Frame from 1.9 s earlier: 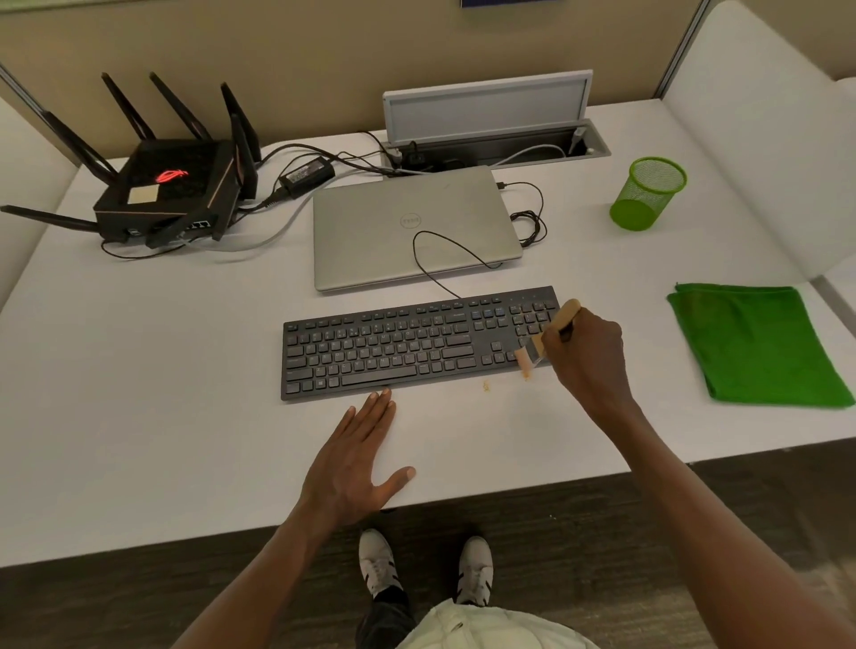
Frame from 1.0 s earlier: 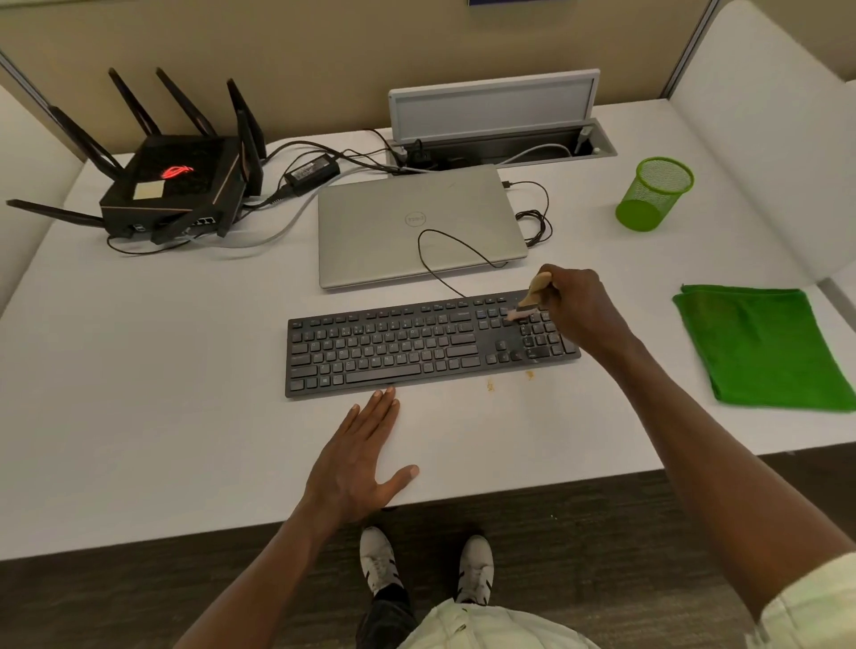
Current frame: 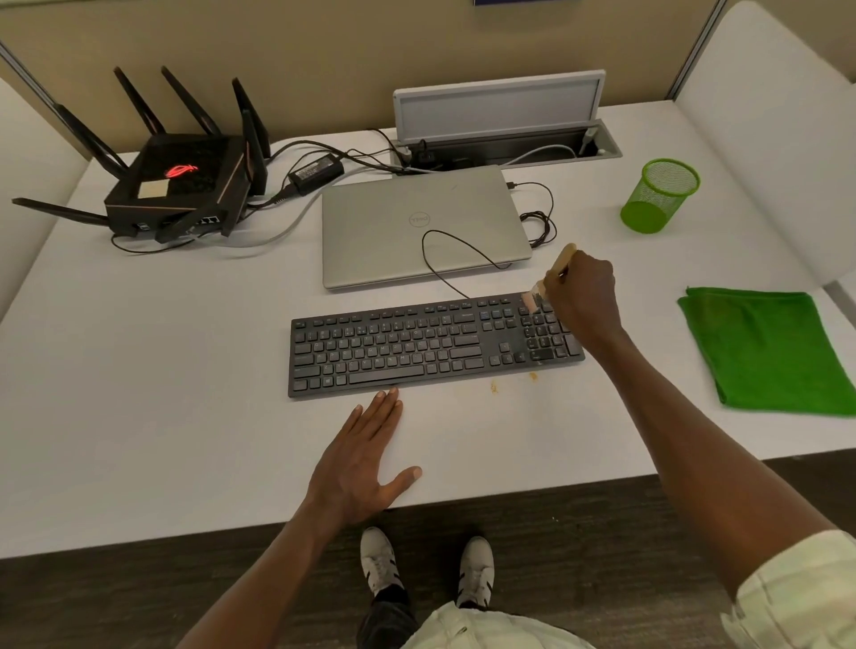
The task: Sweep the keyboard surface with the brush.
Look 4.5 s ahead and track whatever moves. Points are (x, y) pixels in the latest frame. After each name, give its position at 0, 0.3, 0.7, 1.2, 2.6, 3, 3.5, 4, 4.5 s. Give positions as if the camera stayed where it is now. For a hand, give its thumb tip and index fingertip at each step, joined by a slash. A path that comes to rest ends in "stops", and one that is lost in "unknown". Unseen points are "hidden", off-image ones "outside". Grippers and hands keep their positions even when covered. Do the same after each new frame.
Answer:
small wooden-handled paintbrush: (550, 278) (542, 274) (560, 272) (564, 285) (588, 279) (580, 281) (546, 292) (553, 290) (589, 274)
right hand: (560, 275)/(560, 285) (557, 264)/(556, 278) (575, 264)/(578, 276) (576, 280)/(585, 286) (608, 271)/(609, 278) (605, 281)/(586, 281) (567, 287)/(555, 292) (573, 284)/(562, 289) (605, 269)/(603, 280)

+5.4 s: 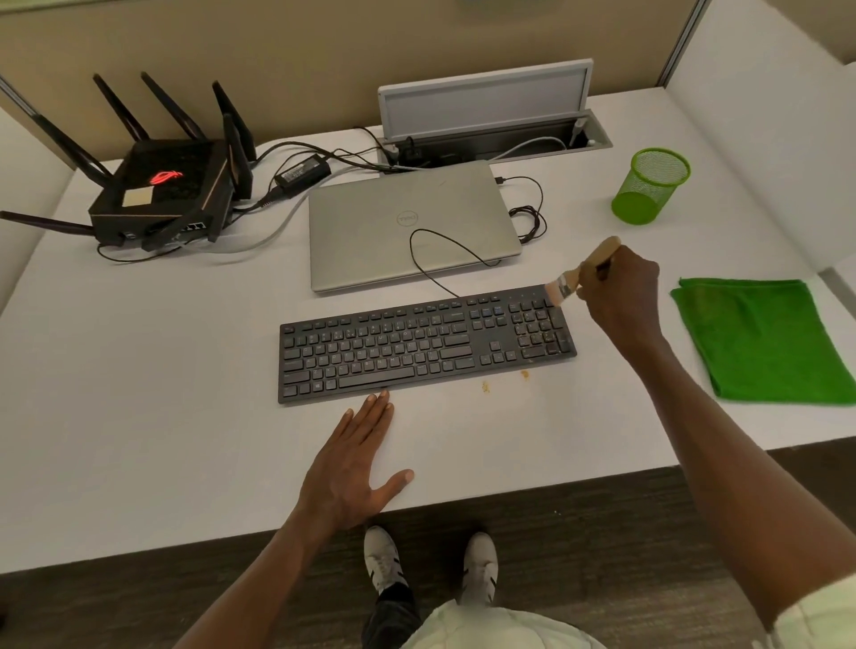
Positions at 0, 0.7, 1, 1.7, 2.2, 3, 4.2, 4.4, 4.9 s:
small wooden-handled paintbrush: (580, 272) (570, 302) (569, 294) (573, 289) (558, 299) (558, 308) (547, 303) (545, 290) (538, 294)
right hand: (592, 266)/(589, 279) (585, 295)/(589, 303) (580, 290)/(586, 301) (585, 285)/(592, 298) (571, 293)/(579, 303) (574, 301)/(575, 309) (560, 298)/(565, 311) (557, 286)/(561, 299) (553, 287)/(547, 296)

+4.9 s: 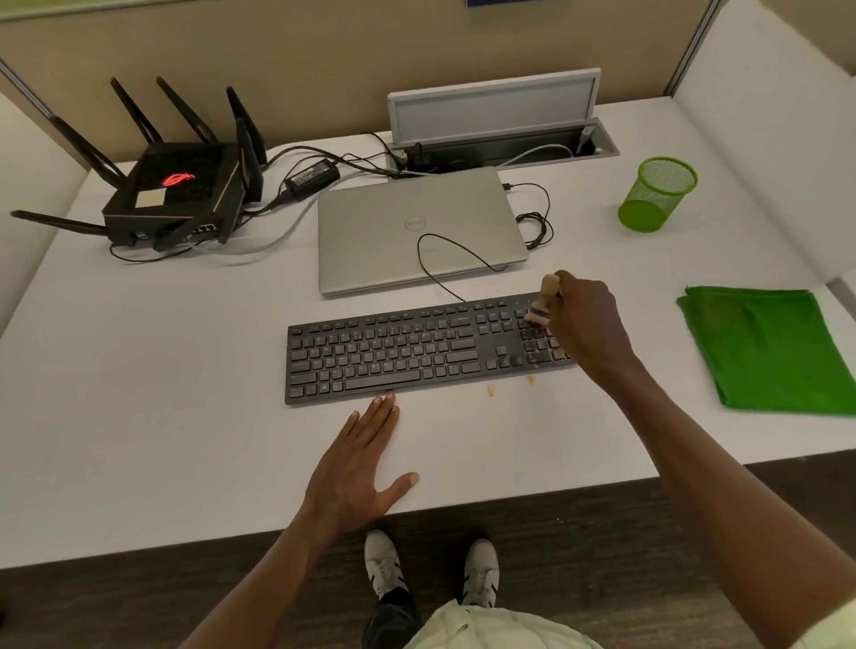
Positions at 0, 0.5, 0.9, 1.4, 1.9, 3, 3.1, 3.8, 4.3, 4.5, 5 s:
small wooden-handled paintbrush: (544, 300) (523, 308) (526, 308) (552, 304) (550, 294) (551, 318) (564, 314) (555, 297) (561, 284) (563, 310) (579, 307)
right hand: (560, 293)/(553, 302) (542, 302)/(528, 304) (546, 299)/(534, 305) (574, 296)/(560, 304) (571, 292)/(557, 294) (570, 305)/(558, 312) (585, 302)/(572, 307) (566, 290)/(571, 301) (572, 272)/(574, 287) (576, 304)/(579, 313) (592, 300)/(597, 309)

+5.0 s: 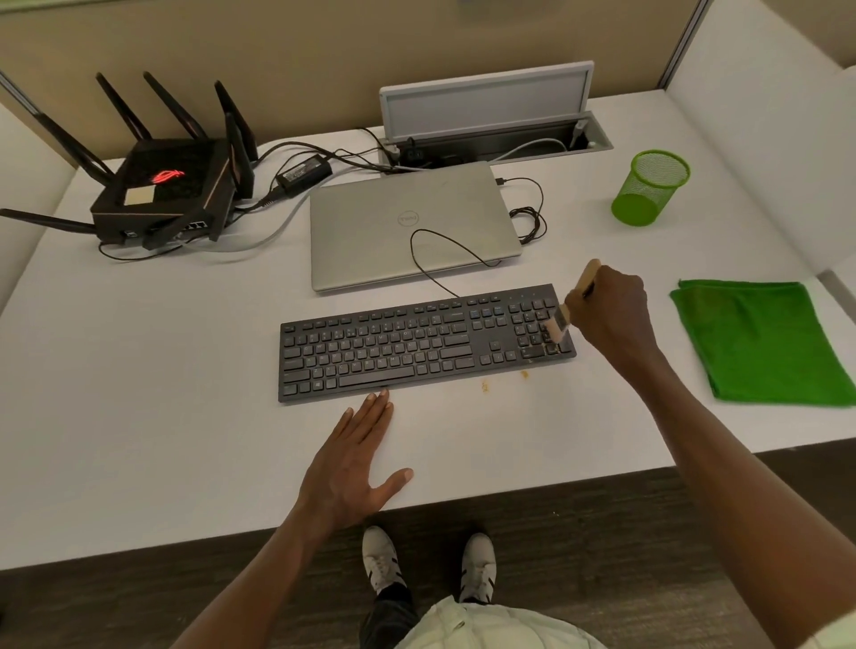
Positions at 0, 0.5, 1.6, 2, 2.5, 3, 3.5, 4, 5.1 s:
small wooden-handled paintbrush: (572, 301) (567, 299) (562, 310) (573, 296) (577, 310) (581, 325) (561, 315) (566, 331) (522, 313)
right hand: (585, 294)/(590, 304) (590, 292)/(578, 300) (580, 300)/(572, 306) (588, 292)/(587, 302) (591, 304)/(592, 316) (594, 322)/(598, 331) (575, 308)/(575, 323) (577, 322)/(579, 333) (542, 307)/(531, 313)

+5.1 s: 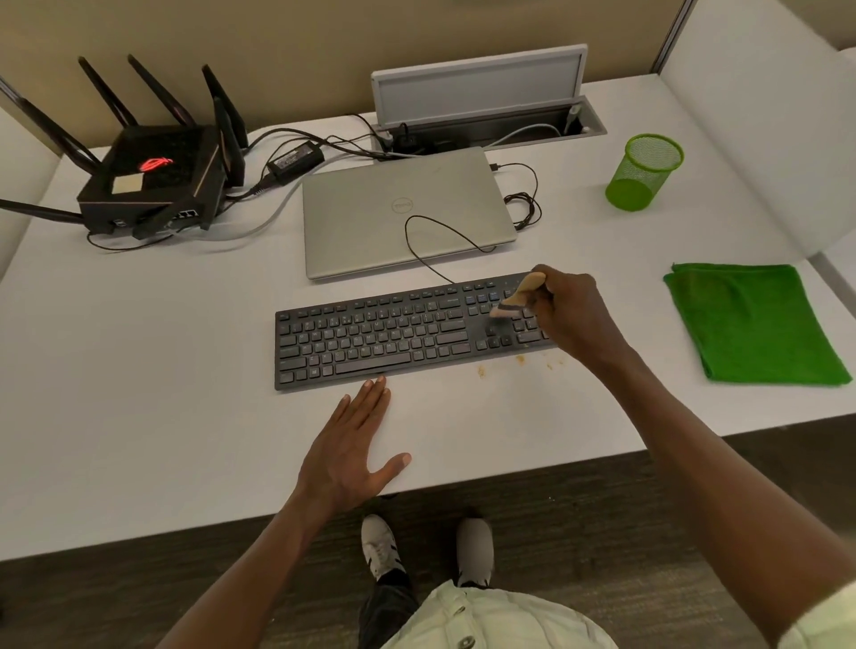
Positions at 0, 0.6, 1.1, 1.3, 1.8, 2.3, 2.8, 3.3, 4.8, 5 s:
small wooden-handled paintbrush: (518, 297) (531, 311) (548, 297) (543, 278) (543, 299) (542, 302) (521, 304) (529, 313) (577, 285) (578, 310)
right hand: (538, 291)/(526, 297) (548, 300)/(544, 307) (569, 286)/(557, 290) (559, 266)/(557, 280) (560, 289)/(560, 299) (562, 293)/(550, 294) (536, 299)/(530, 302) (543, 307)/(538, 313) (589, 276)/(595, 290) (591, 302)/(597, 313)

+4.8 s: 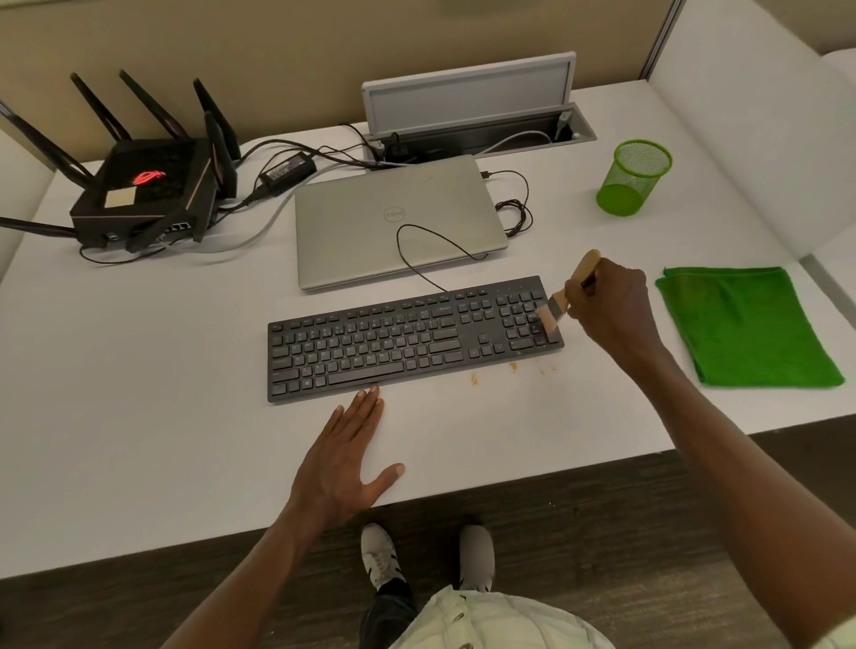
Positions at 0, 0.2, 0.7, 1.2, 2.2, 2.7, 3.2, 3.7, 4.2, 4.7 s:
small wooden-handled paintbrush: (567, 292) (569, 317) (583, 307) (578, 321) (551, 338) (582, 329) (595, 318) (569, 280) (583, 318) (539, 333)
right hand: (579, 283)/(585, 297) (582, 309)/(588, 320) (595, 300)/(595, 311) (598, 311)/(587, 320) (568, 332)/(557, 337) (604, 333)/(589, 332) (616, 321)/(600, 319) (594, 282)/(576, 282) (610, 322)/(592, 320) (549, 327)/(546, 338)

